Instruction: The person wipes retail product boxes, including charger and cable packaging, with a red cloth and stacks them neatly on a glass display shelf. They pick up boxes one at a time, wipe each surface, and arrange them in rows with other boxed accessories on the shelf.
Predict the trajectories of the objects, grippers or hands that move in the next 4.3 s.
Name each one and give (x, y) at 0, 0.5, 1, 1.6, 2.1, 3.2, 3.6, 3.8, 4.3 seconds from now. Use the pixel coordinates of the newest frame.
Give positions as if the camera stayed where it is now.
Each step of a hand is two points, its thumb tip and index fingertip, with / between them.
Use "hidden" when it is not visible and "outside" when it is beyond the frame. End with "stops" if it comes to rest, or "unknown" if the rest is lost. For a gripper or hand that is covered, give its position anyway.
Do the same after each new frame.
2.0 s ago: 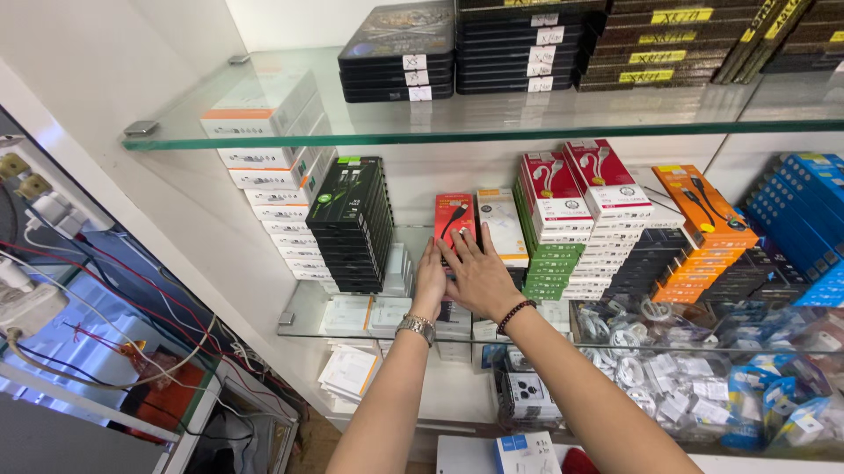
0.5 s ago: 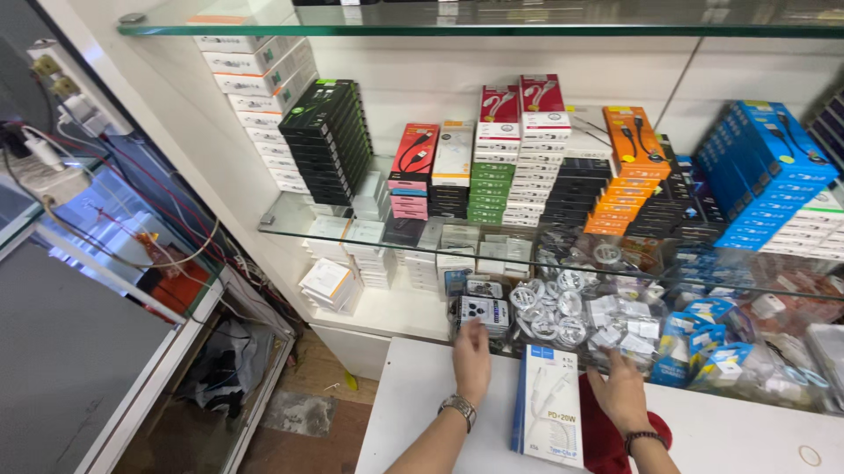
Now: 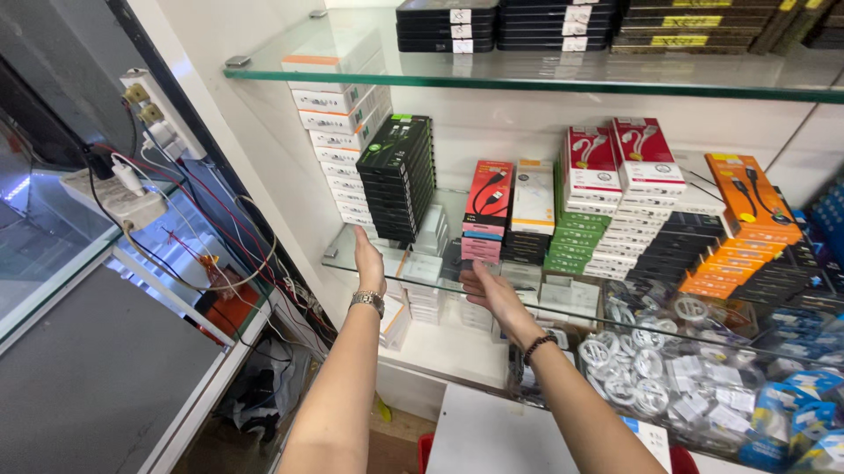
stack of black and green cable boxes: (398, 174) (414, 178) (416, 198) (423, 246) (509, 402) (562, 427) stops
left hand: (352, 212)/(365, 214) (367, 202)/(391, 219) (380, 213)/(409, 224) (382, 253)/(420, 253) (473, 402)/(497, 399) (469, 334)/(475, 331) (348, 206)/(351, 205) (330, 182)/(329, 176) (347, 148)/(327, 138)
right hand: (474, 256)/(458, 268) (441, 192)/(430, 213) (444, 209)/(433, 220) (460, 254)/(435, 264) (550, 431)/(525, 414) (581, 338)/(579, 340) (446, 247)/(434, 249) (408, 201)/(402, 196) (367, 160)/(375, 145)

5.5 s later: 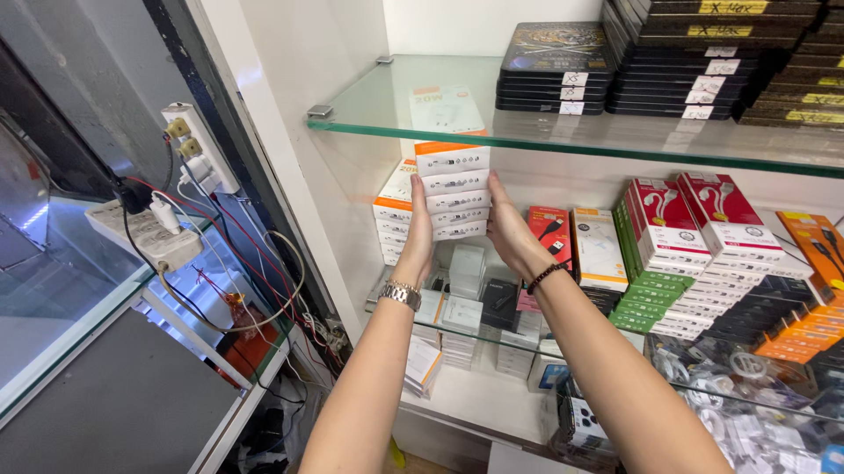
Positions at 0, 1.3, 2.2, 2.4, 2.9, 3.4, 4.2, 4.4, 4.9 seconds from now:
stack of white and orange 20W charger boxes: (451, 169) outside outside outside outside stops
stack of white and orange 20W charger boxes: (398, 211) (398, 211) (398, 211) (398, 211) (398, 211) (398, 211) (435, 219) (436, 218) (440, 225)
left hand: (413, 176)/(447, 172) outside outside outside/(578, 468) (404, 291)/(403, 284) (363, 242)/(388, 235) (397, 222)/(422, 237) (401, 205)/(431, 212) (396, 250)/(429, 240)
right hand: (491, 170)/(474, 179) outside outside outside (541, 328)/(524, 324) (472, 291)/(458, 296) (469, 208)/(462, 241) (464, 209)/(447, 233) (479, 248)/(461, 250)

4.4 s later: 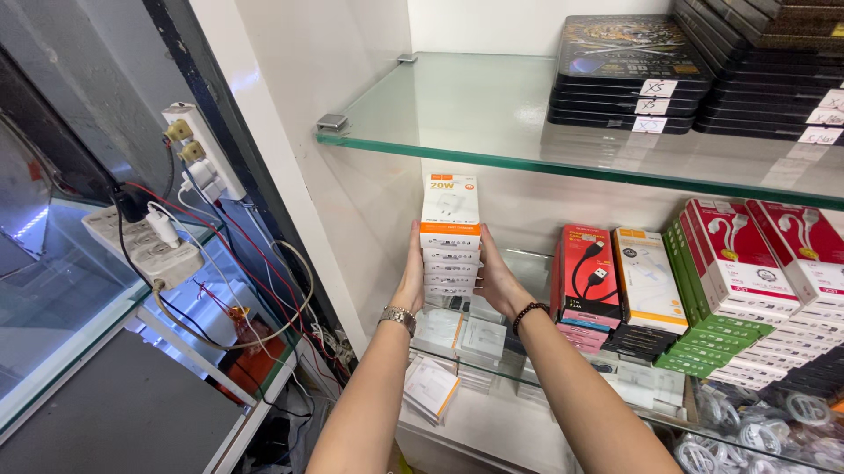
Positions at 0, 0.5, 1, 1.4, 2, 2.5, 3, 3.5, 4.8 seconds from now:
stack of white and orange 20W charger boxes: (451, 233) (455, 242) (524, 431) outside outside outside stops
red cloth: outside outside outside outside outside outside (759, 456) (486, 383) (433, 276)
left hand: (412, 216)/(445, 222) (405, 267)/(442, 254) outside/(488, 443) outside outside/(551, 469) outside (626, 468)/(605, 423) (447, 351)/(437, 333) (448, 309)/(420, 272)
right hand: (482, 222)/(462, 245) (498, 267)/(477, 266) outside/(573, 461) outside outside outside (740, 383)/(756, 346) (492, 355)/(477, 326) (424, 306)/(413, 276)

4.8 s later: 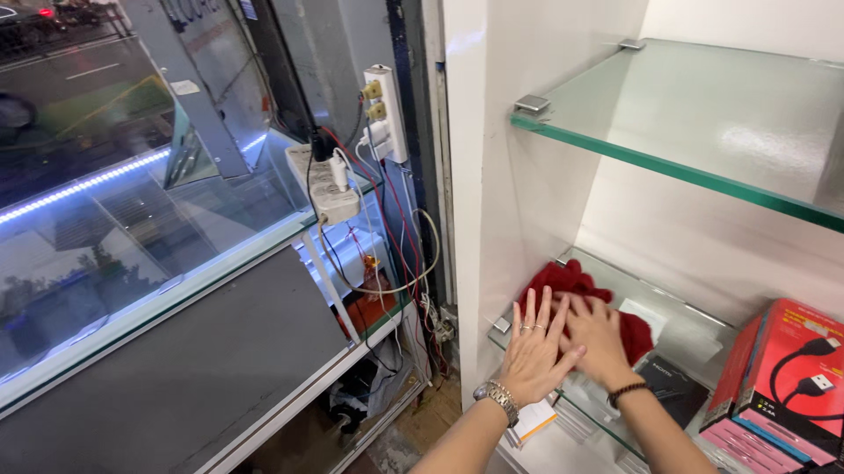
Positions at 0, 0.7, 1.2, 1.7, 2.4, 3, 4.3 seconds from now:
red cloth: (583, 309) (580, 316) (594, 315) (602, 353) (589, 394) outside outside
left hand: (583, 349)/(563, 296) (554, 320)/(541, 280) (548, 328)/(528, 285) (547, 328)/(525, 286) (525, 314)/(519, 282) outside outside
right hand: (550, 331)/(548, 294) (538, 325)/(537, 287) (542, 321)/(547, 291) (555, 342)/(578, 316) (541, 383)/(549, 370) outside outside

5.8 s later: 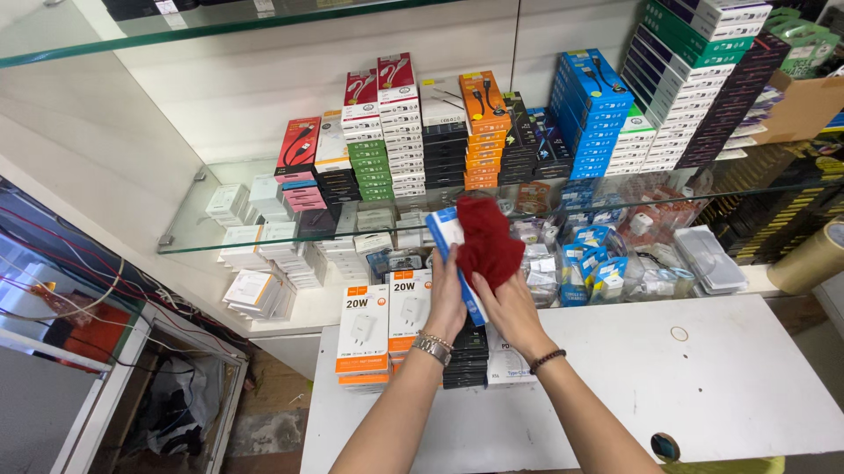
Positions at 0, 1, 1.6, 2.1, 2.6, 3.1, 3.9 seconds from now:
red cloth: (488, 244) (433, 317) (433, 317) (433, 317) (433, 317) (475, 312) (557, 372)
white and blue PD 20W cable box: (456, 263) (295, 263) (270, 192) (278, 170) (269, 174) stops
white and blue PD 20W cable box: (508, 358) (508, 358) (508, 358) (508, 358) (508, 358) (508, 358) (533, 331)
left hand: (450, 247)/(447, 233) (300, 267)/(278, 261) (267, 231)/(274, 226) (281, 205)/(284, 199) (352, 248)/(359, 244) (417, 267)/(421, 258) (535, 349)/(524, 322)
right hand: (478, 278)/(487, 259) (336, 302)/(300, 275) (283, 249)/(274, 223) (295, 229)/(287, 201) (389, 259)/(392, 240) (486, 293)/(485, 277) (546, 343)/(548, 330)

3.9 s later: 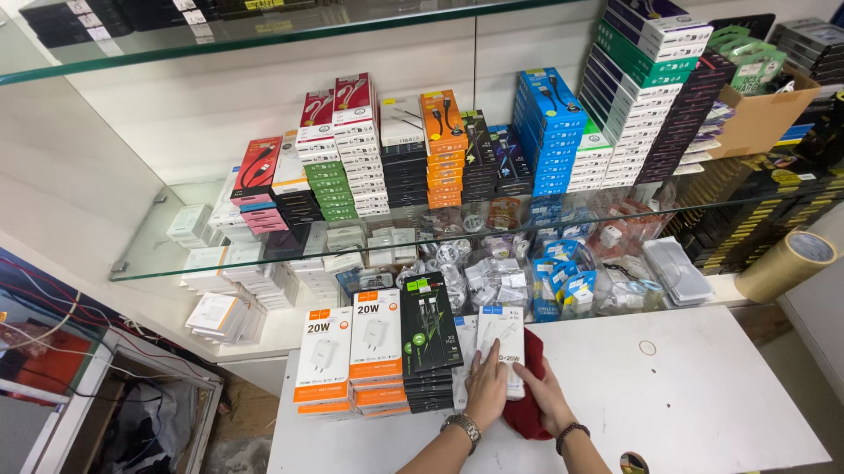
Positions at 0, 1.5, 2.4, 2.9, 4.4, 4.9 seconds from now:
red cloth: (529, 388) (488, 274) (482, 328) (427, 288) (392, 282) (392, 282)
white and blue PD 20W cable box: (500, 349) (452, 301) (397, 272) (347, 279) (232, 180) (239, 183)
left hand: (506, 366)/(495, 337) (444, 277)/(438, 267) (384, 257)/(382, 257) (311, 265)/(330, 258) (241, 211)/(227, 195) (237, 205)/(229, 199)
right hand: (516, 359)/(520, 345) (475, 304)/(485, 267) (467, 306)/(469, 283) (427, 254)/(426, 232) (263, 237)/(249, 211) (264, 242)/(257, 218)

